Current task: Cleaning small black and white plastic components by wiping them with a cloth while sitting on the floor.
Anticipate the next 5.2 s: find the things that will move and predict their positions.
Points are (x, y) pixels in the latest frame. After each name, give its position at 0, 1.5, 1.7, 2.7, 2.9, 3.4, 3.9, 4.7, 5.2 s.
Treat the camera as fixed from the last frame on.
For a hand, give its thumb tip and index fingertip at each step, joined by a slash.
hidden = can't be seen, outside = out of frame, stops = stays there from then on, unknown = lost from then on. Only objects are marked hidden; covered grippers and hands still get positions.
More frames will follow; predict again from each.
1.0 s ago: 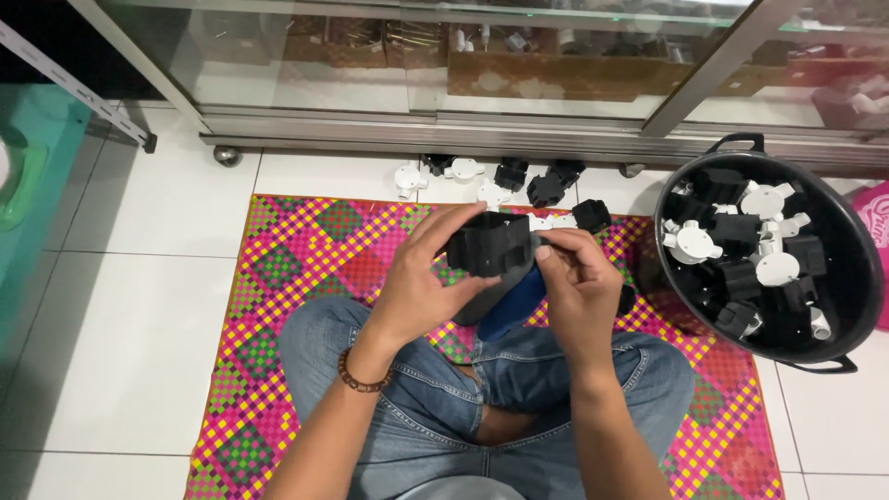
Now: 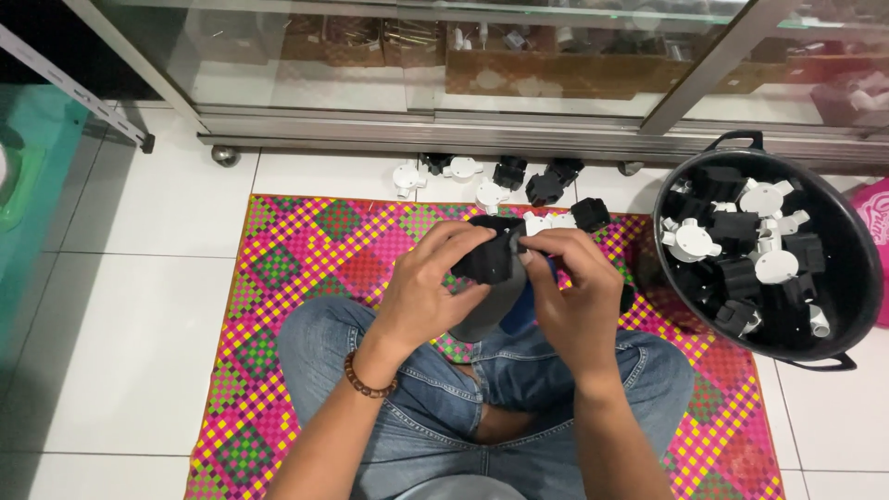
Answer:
black plastic junction box: (490, 250) (489, 253) (466, 239) (476, 237) (492, 245) (481, 237) (479, 231) (488, 239) (486, 243)
gray and blue cloth: (500, 300) (499, 305) (478, 312) (489, 311) (491, 306) (494, 314) (488, 306) (488, 302) (491, 308)
left hand: (488, 282)/(497, 234) (491, 283)/(475, 199) (475, 255)/(431, 175) (467, 244)/(452, 203) (479, 255)/(467, 216) (470, 248)/(456, 224) (477, 247)/(455, 218) (494, 257)/(469, 221) (499, 260)/(475, 223)
right hand: (528, 245)/(521, 240) (539, 255)/(539, 240) (513, 270)/(516, 256) (522, 266)/(528, 256) (537, 258)/(543, 249) (547, 252)/(551, 244) (504, 268)/(504, 263) (516, 255)/(512, 250) (529, 242)/(528, 234)

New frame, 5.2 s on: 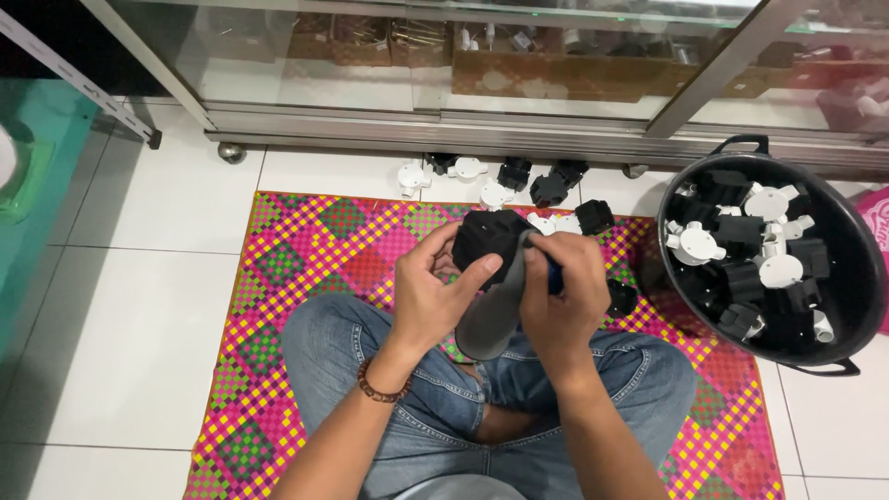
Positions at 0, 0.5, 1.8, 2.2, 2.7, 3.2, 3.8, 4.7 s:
black plastic junction box: (490, 243) (501, 243) (472, 241) (456, 235) (443, 222) (486, 254) (477, 233) (490, 245)
gray and blue cloth: (495, 308) (493, 314) (468, 316) (477, 322) (466, 336) (474, 332) (501, 307) (463, 308)
left hand: (503, 261)/(479, 223) (470, 245)/(475, 228) (421, 224)/(435, 221) (404, 224)/(419, 223) (393, 218)/(409, 215) (434, 211)/(458, 219) (450, 236)/(474, 201) (464, 226)/(488, 218)
right hand: (533, 243)/(532, 235) (509, 256)/(506, 250) (498, 304)/(495, 299) (506, 319)/(502, 314) (480, 327)/(466, 324) (509, 299)/(508, 292) (556, 272)/(554, 262) (476, 282)/(472, 275)

